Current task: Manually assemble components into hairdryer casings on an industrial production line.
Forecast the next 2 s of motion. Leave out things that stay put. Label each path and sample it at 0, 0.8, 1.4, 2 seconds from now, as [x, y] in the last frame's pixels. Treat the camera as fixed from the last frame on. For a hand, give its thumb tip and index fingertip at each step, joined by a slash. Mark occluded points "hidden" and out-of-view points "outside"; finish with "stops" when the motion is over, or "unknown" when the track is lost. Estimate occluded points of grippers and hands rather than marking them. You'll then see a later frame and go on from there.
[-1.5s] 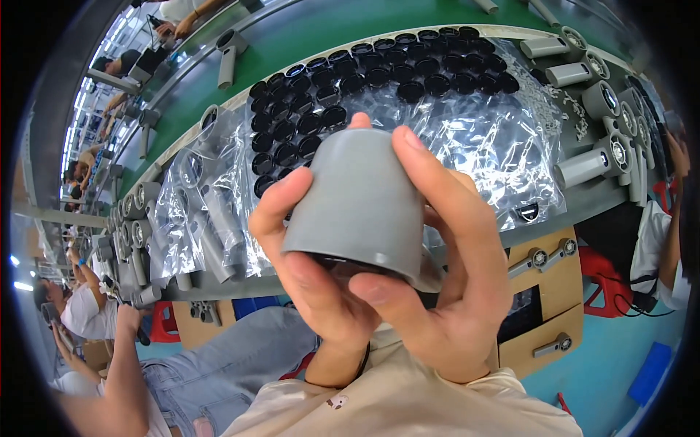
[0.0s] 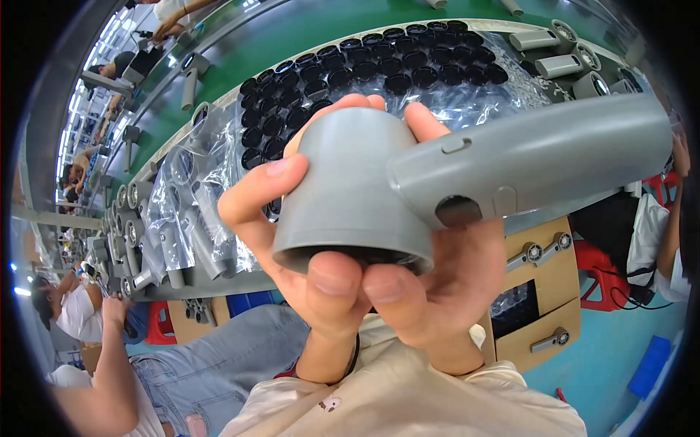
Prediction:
gray hairdryer casing with black cap: [377, 184] [388, 164] [383, 173] [337, 184]
left hand: [359, 328]/[265, 134] [374, 271]/[290, 102] [228, 174]/[312, 111] [317, 231]/[280, 131]
right hand: [373, 304]/[424, 113] [406, 242]/[419, 116] [447, 222]/[426, 142] [344, 265]/[421, 128]

